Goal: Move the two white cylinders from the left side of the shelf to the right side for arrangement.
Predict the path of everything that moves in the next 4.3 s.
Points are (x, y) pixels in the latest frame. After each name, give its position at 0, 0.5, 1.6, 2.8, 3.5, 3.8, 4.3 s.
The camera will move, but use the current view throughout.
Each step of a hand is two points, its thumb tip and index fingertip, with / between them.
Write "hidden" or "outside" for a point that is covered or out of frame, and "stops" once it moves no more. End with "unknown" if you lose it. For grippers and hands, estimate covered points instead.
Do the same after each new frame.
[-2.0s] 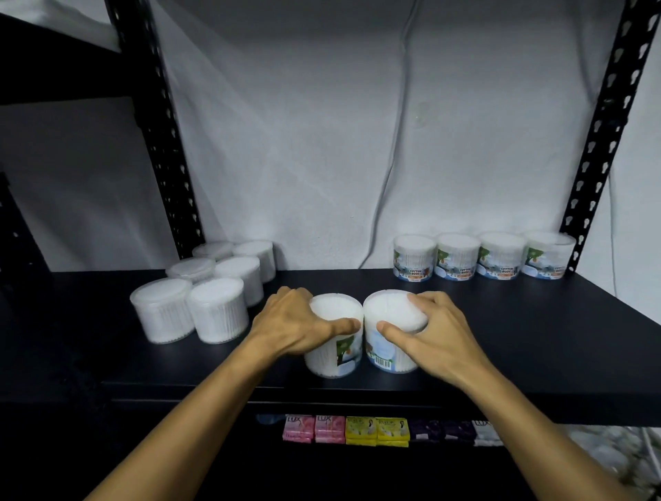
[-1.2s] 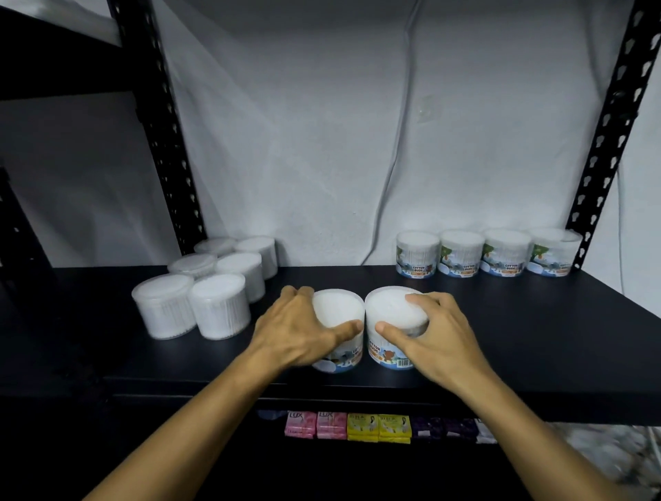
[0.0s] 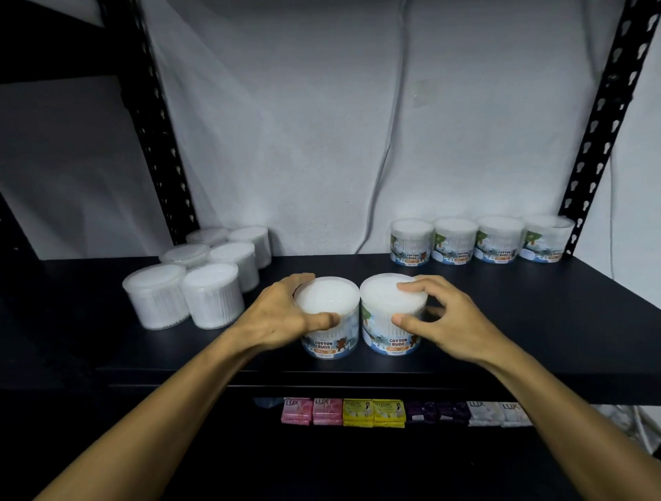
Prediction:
white cotton bud tub: (329, 317) (329, 317) (355, 308) (525, 262) (530, 258) stops
white cotton bud tub: (393, 314) (397, 314) (432, 306) (612, 255) (609, 249) stops
left hand: (337, 319)/(314, 273) (335, 319)/(315, 273) (353, 323)/(345, 283) (533, 268)/(511, 241) (538, 263)/(516, 235) stops
right hand: (394, 320)/(397, 289) (402, 320)/(395, 289) (423, 320)/(423, 283) (595, 269)/(585, 245) (596, 265)/(584, 241) (595, 265)/(583, 240) (596, 263)/(585, 235)

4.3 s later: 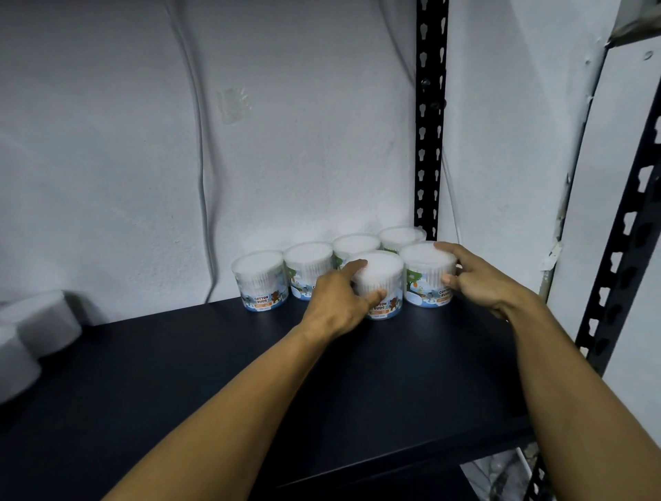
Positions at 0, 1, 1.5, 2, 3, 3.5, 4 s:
white cotton bud tub: (429, 275) (362, 303) stops
white cotton bud tub: outside outside outside (99, 388) (211, 380) (217, 375) (214, 374)
white cotton bud tub: outside outside outside outside (114, 441) (129, 435) (148, 425)
left hand: (383, 290)/(361, 257) outside outside outside (74, 425)/(15, 341) (59, 446)/(69, 329) (82, 430)/(76, 328)
right hand: (444, 279)/(431, 248) (59, 367)/(36, 345) outside outside (78, 445)/(151, 327) (120, 434)/(138, 331) (127, 427)/(171, 328)

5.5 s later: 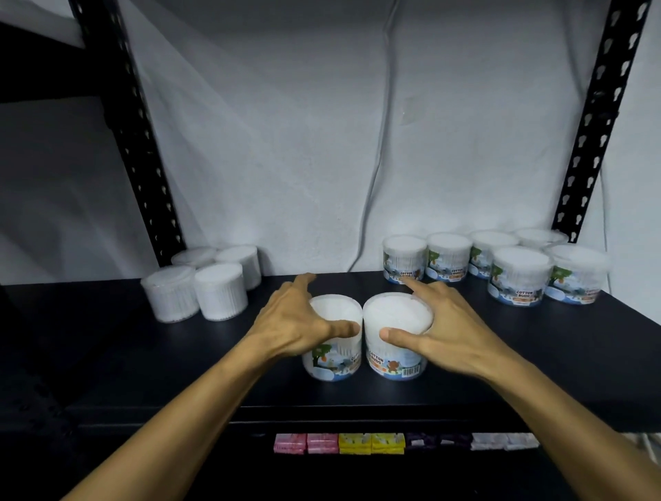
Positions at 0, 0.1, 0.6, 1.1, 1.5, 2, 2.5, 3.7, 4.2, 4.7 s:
white cotton bud tub: (334, 337) (333, 337) (331, 337) (334, 338) (337, 337) (336, 336) (336, 337) (415, 285) (418, 282) (419, 281)
white cotton bud tub: (397, 336) (397, 335) (397, 336) (399, 336) (401, 335) (401, 335) (400, 335) (461, 285) (463, 281) (463, 279)
left hand: (363, 329)/(315, 273) (356, 331)/(316, 272) (352, 326)/(318, 265) (348, 333)/(321, 273) (343, 335)/(333, 295) (342, 335)/(335, 297) (336, 356)/(324, 305) (421, 291)/(403, 261) (425, 285)/(406, 258) (425, 284)/(406, 256)
right hand: (382, 332)/(400, 271) (386, 333)/(396, 271) (393, 334)/(394, 272) (400, 340)/(397, 296) (403, 341)/(394, 303) (407, 340)/(394, 302) (409, 356)/(405, 301) (480, 283)/(470, 259) (484, 277)/(472, 252) (485, 280)/(472, 254)

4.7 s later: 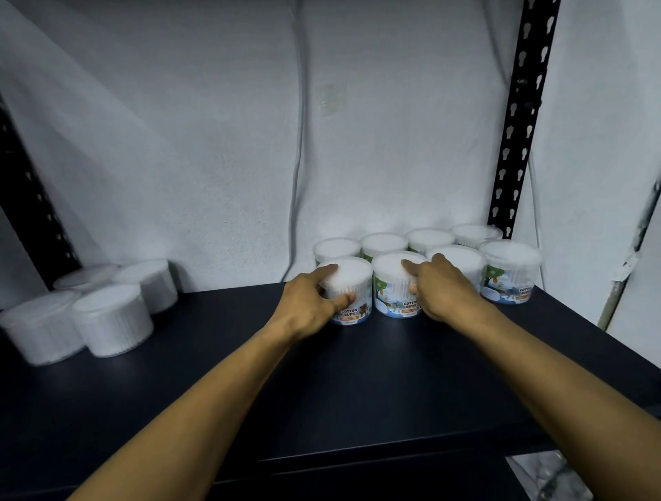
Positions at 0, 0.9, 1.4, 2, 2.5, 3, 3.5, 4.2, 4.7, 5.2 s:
white cotton bud tub: (42, 329) (42, 329) (48, 326) (74, 350) (178, 376) (198, 379) (203, 379) (213, 378) stops
white cotton bud tub: (113, 320) (113, 320) (99, 321) (143, 342) (264, 367) (281, 370) (285, 371) (292, 371) stops
left hand: (351, 295)/(333, 263) (105, 304)/(95, 269) (45, 328)/(41, 296) (75, 350)/(73, 317) (189, 382)/(187, 343) (228, 361)/(171, 296) (216, 377)/(202, 293) (217, 387)/(226, 306) (234, 368)/(210, 351) (232, 363)/(208, 307)
right hand: (417, 285)/(403, 257) (230, 299)/(228, 278) (83, 331)/(88, 294) (129, 351)/(126, 312) (259, 383)/(245, 337) (236, 371)/(281, 293) (263, 377)/(260, 305) (271, 388)/(267, 314) (260, 369)/(301, 351) (267, 372)/(286, 298)

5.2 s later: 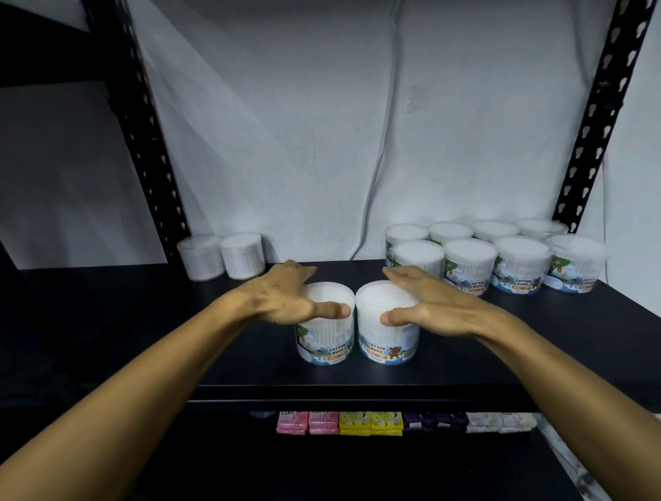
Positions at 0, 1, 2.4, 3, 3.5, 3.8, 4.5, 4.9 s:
white cotton bud tub: (325, 323) (330, 325) (329, 325) (328, 322) (415, 318) (488, 311) (556, 297) (561, 295)
white cotton bud tub: (388, 321) (394, 323) (393, 322) (393, 321) (482, 319) (555, 314) (616, 297) (617, 293)
left hand: (350, 308)/(315, 269) (341, 321)/(332, 301) (333, 325)/(328, 288) (330, 341)/(318, 290) (424, 335)/(404, 285) (505, 326)/(473, 277) (581, 309)/(542, 266) (584, 306)/(546, 263)
right hand: (378, 317)/(381, 266) (396, 324)/(385, 281) (397, 325)/(381, 280) (399, 340)/(403, 290) (496, 339)/(496, 292) (579, 331)/(574, 286) (656, 303)/(638, 269) (656, 295)/(638, 263)

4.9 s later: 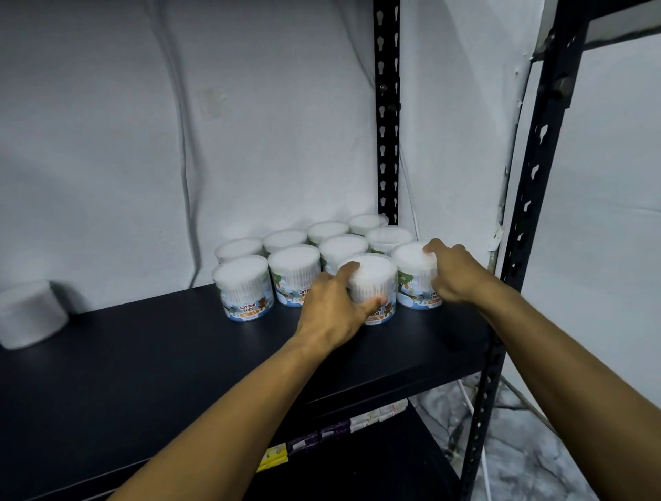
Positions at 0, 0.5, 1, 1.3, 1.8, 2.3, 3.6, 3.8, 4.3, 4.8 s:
white cotton bud tub: outside outside outside outside outside outside (86, 370) (105, 382) (101, 390) (116, 385)
white cotton bud tub: (29, 314) (29, 314) (29, 314) (29, 314) (29, 314) (29, 315) (151, 354) (172, 366) (176, 373) (191, 367)
left hand: (381, 298)/(353, 260) (383, 295)/(354, 259) (384, 296)/(353, 259) (349, 280)/(321, 240) (66, 310)/(50, 281) outside (24, 391)/(13, 348) (44, 411)/(27, 360) (37, 405)/outside (56, 408)/(52, 346)
right hand: (438, 274)/(426, 246) (438, 274)/(425, 245) (440, 276)/(425, 243) (443, 279)/(423, 230) (177, 305)/(164, 278) (8, 322)/(2, 289) (80, 374)/(100, 340) (113, 391)/(123, 357) (88, 400)/(146, 314) (124, 388)/(152, 337)

